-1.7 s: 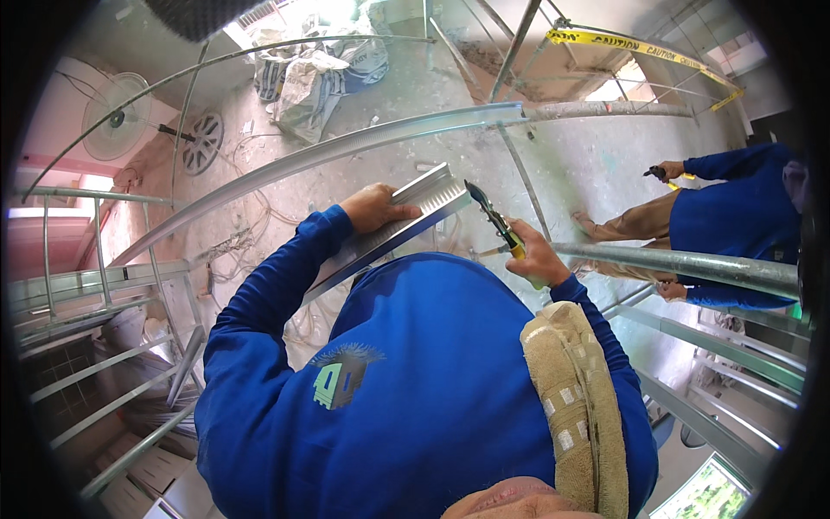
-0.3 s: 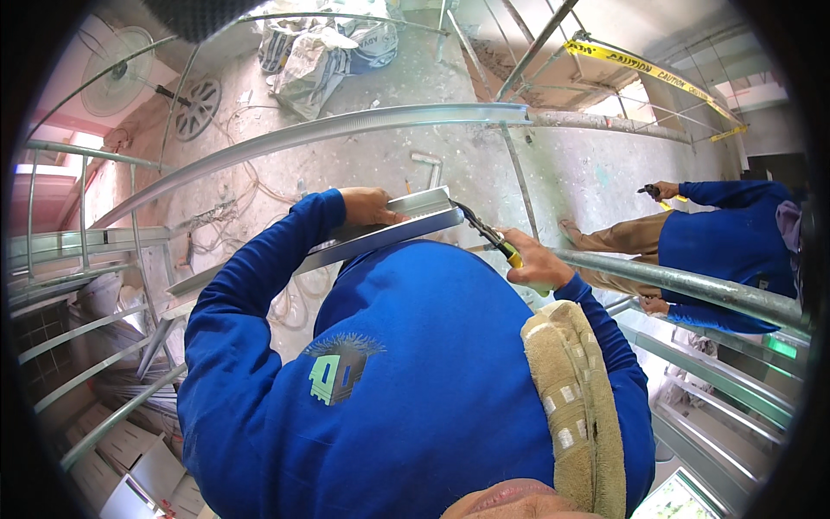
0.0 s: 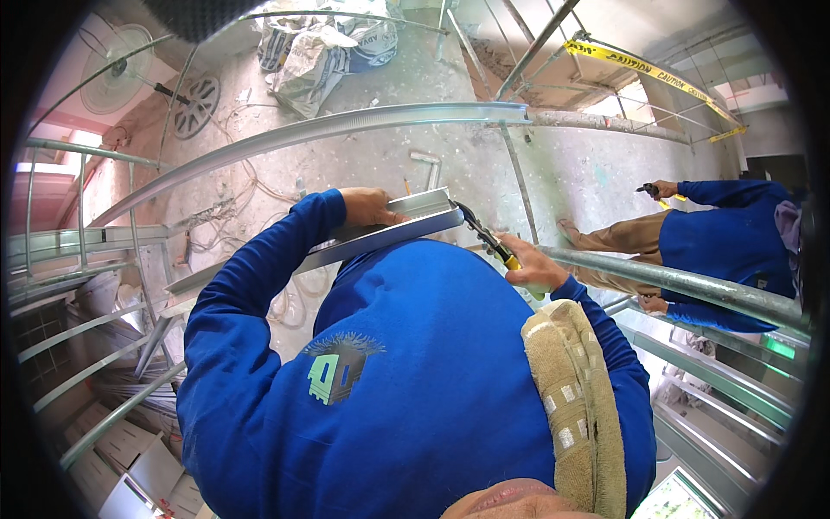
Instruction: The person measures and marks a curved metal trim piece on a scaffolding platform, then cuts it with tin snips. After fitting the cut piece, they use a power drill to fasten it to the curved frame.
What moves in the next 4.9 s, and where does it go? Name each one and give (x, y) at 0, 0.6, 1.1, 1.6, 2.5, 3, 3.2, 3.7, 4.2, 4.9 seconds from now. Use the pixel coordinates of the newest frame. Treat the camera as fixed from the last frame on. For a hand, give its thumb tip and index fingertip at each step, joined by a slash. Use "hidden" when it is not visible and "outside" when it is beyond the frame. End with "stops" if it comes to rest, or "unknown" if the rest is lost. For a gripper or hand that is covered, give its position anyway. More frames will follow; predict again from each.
short metal channel: (340, 247) (334, 238) (346, 243) (347, 248) (343, 201) (303, 118) (322, 114) (321, 141) (332, 252) (359, 235)
yellow-handled tin snips: (493, 241) (494, 242) (491, 228) (485, 235) (500, 220) (498, 282) (493, 275) (487, 267) (436, 248) hidden
left hand: (412, 225)/(380, 220) (404, 217)/(374, 212) (402, 233)/(385, 224) (398, 241)/(391, 241) (396, 167)/(375, 160) (206, 137)/(197, 142) (220, 177)/(213, 176) (240, 202)/(227, 199) (233, 297)/(237, 293) (260, 264)/(267, 261)
right hand: (506, 279)/(489, 237) (507, 276)/(504, 262) (503, 261)/(488, 223) (503, 268)/(486, 227) (500, 240)/(508, 231) (491, 300)/(494, 304) (486, 289)/(487, 295) (484, 274)/(487, 281) (433, 249)/(438, 254) (401, 227)/(394, 231)

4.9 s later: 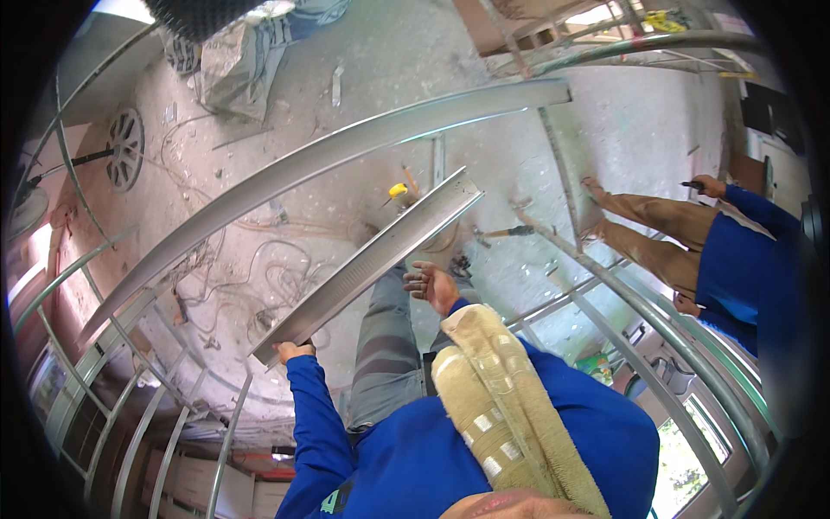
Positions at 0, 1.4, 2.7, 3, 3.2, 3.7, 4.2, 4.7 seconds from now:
short metal channel: (370, 262) (568, 178) (577, 130) (585, 134) (587, 127) (603, 109) (599, 139) (583, 136)
long metal channel: (305, 162) (315, 192) (364, 171) (365, 172) (354, 176) (354, 176) (362, 181) (359, 183)
left hand: (274, 340)/(278, 330) (370, 184)/(369, 184) (511, 133)/(478, 121) (504, 137)/(483, 119) (440, 108)/(425, 97) (431, 148)/(417, 146) (482, 153)/(468, 125) (510, 148)/(474, 133)
right hand: (426, 263)/(414, 261) (630, 173)/(627, 172) (626, 135)/(630, 129) (648, 121)/(646, 122) (668, 128)/(665, 125) (681, 135)/(664, 118) (654, 140)/(658, 140) (632, 131)/(634, 130)

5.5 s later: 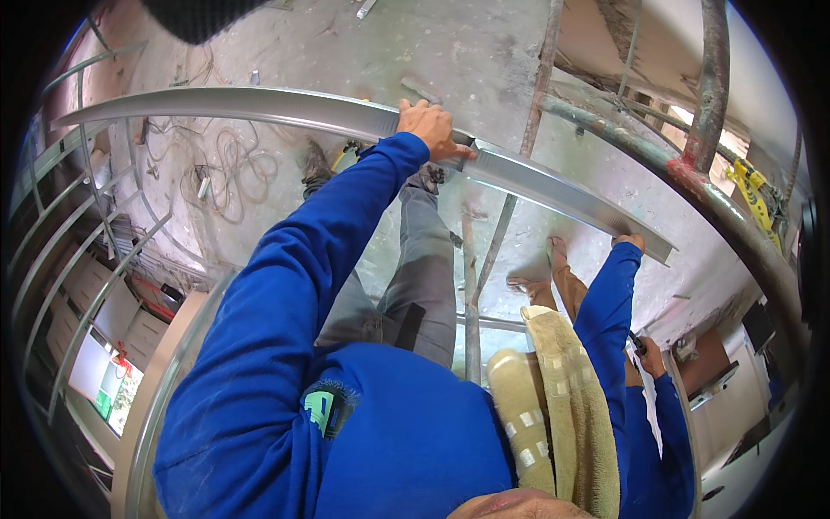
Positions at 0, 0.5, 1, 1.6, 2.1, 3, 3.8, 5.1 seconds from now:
long metal channel: (296, 108) (297, 107) (297, 108) (299, 108) (296, 107) (306, 110) (305, 94) (305, 94)
small tape measure with yellow blade: hidden hidden hidden hidden hidden hidden (334, 157) (369, 166)
left hand: (475, 160)/(439, 129) (473, 153)/(444, 128) (466, 155)/(443, 128) (466, 156)/(443, 129) (465, 154)/(444, 128) (466, 153)/(440, 129) (481, 147)/(463, 102) (309, 244)/(305, 225)
right hand: (620, 235)/(624, 238) (645, 225)/(628, 228) (635, 230)/(618, 230) (631, 230)/(623, 233) (619, 223)/(620, 234) (526, 143)/(554, 134) (516, 160)/(541, 153) (379, 173)/(385, 167)

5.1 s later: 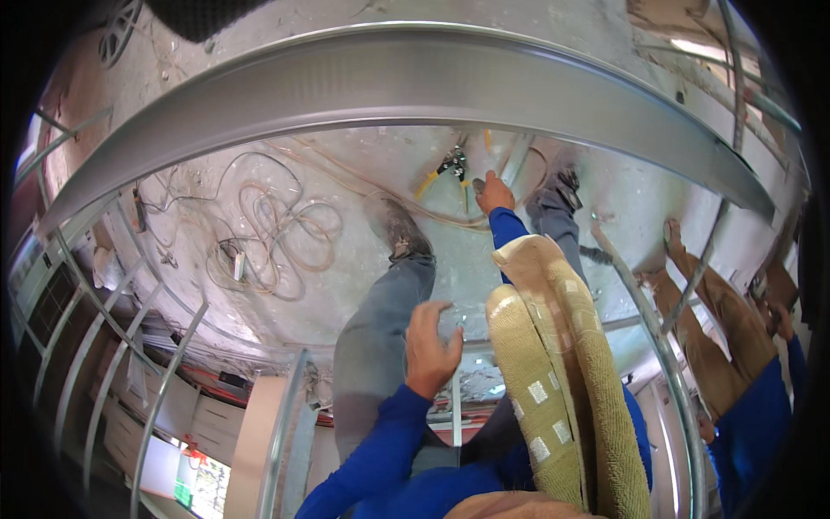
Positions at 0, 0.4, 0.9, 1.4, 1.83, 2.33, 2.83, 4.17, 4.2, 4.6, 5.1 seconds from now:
short metal channel: (720, 162) (720, 162) (720, 162) (720, 162) (716, 174) (700, 174) (696, 173) (684, 181) stops
small tape measure with yellow blade: (480, 187) (483, 323) (547, 273) (715, 218) (720, 179) (708, 150) (698, 142) (700, 144) (699, 143) (709, 140) (709, 141)
left hand: (461, 330)/(446, 304) (499, 352)/(486, 278) (539, 301)/(534, 235) (632, 184)/(608, 182) (677, 166)/(656, 167) (677, 148)/(657, 135) (664, 136)/(649, 127) (659, 137)/(638, 124) (659, 138)/(638, 126) (672, 134)/(652, 122) (670, 138)/(649, 124)
right hand: (483, 192)/(487, 182) (460, 295)/(456, 289) (666, 236)/(658, 231) (757, 210)/(752, 211) (753, 191)/(748, 192) (746, 190)/(742, 191) (744, 189)/(739, 187) (746, 197)/(741, 193) stops

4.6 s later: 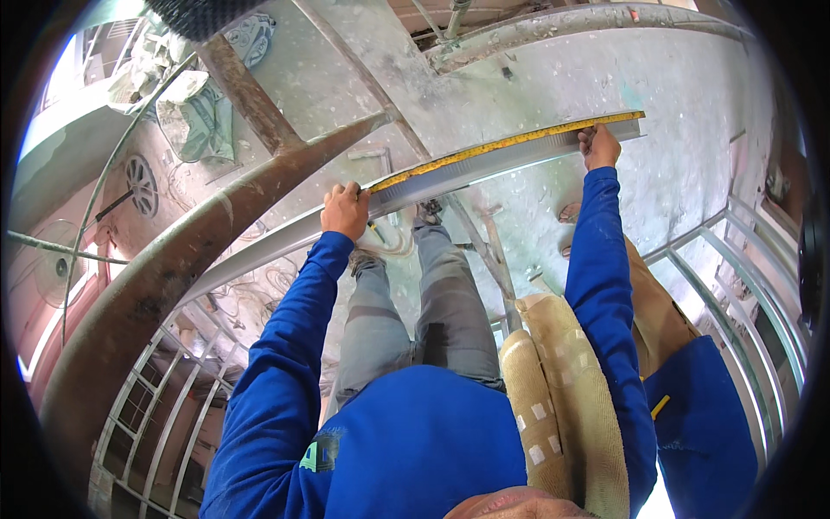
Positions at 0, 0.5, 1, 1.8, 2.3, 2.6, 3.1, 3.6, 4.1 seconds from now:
short metal channel: (508, 154) (509, 157) (507, 157) (511, 150) (509, 148) (504, 157) (494, 166) (490, 164) (513, 165)
long metal channel: (272, 247) (272, 247) (272, 247) (272, 247) (261, 264) (257, 256) (268, 241) (275, 242) (276, 245)
small tape measure with yellow blade: (358, 193) (358, 195) (359, 195) (357, 278) (338, 237) (364, 209) hidden hidden hidden
left hand: (366, 192)/(357, 192) (368, 193)/(358, 193) (367, 194)/(358, 195) (377, 277)/(358, 266) (347, 242)/(332, 219) (369, 209)/(349, 182) (394, 197)/(374, 192) stops
right hand: (597, 122)/(589, 123) (598, 124)/(590, 125) (598, 125)/(590, 127) (392, 264)/(401, 263) (406, 169)/(423, 173) (418, 175)/(429, 178) (415, 187)/(430, 188) (414, 191)/(430, 196) (540, 149)/(532, 152)

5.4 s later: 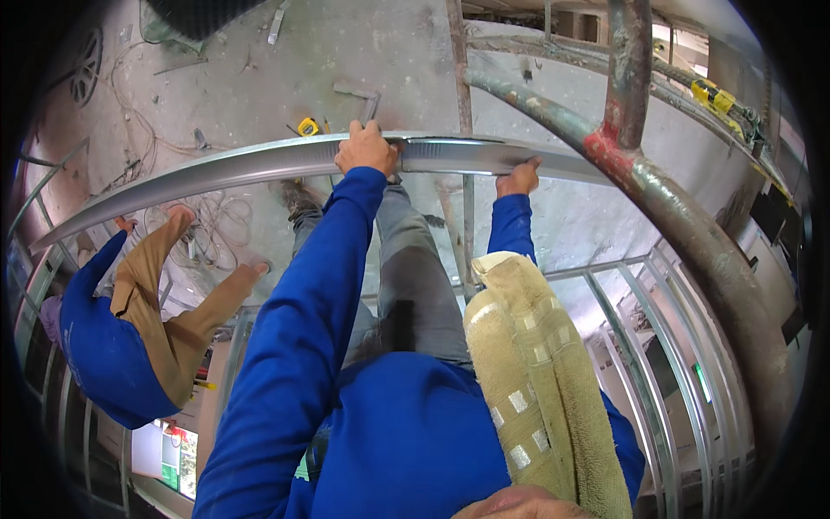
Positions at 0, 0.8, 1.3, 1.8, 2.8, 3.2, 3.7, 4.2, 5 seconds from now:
short metal channel: (512, 158) (502, 141) (515, 135) (525, 142) (525, 142) (525, 142) (525, 142) (538, 148) (528, 140)
long metal channel: (233, 167) (219, 154) (220, 149) (238, 157) (238, 157) (238, 157) (238, 157) (236, 146) (217, 151)
orange power drill: hidden (161, 289) (161, 289) (161, 289) (210, 255) (233, 267) (395, 302) (505, 276) (517, 260)
left hand: (394, 146)/(376, 136) (380, 128)/(357, 121) (388, 122)/(377, 109) (347, 222)/(326, 201) (223, 261)/(208, 248) (232, 279)/(225, 235) (372, 288)/(376, 226) (460, 137)/(456, 104) (449, 123)/(446, 115)
right hand: (540, 157)/(525, 158) (442, 133)/(483, 161) (453, 121)/(480, 140) (351, 202)/(343, 200) (304, 175)/(315, 170) (248, 304)/(241, 291) (381, 325)/(384, 275) (457, 295)/(451, 273) (481, 283)/(475, 261)

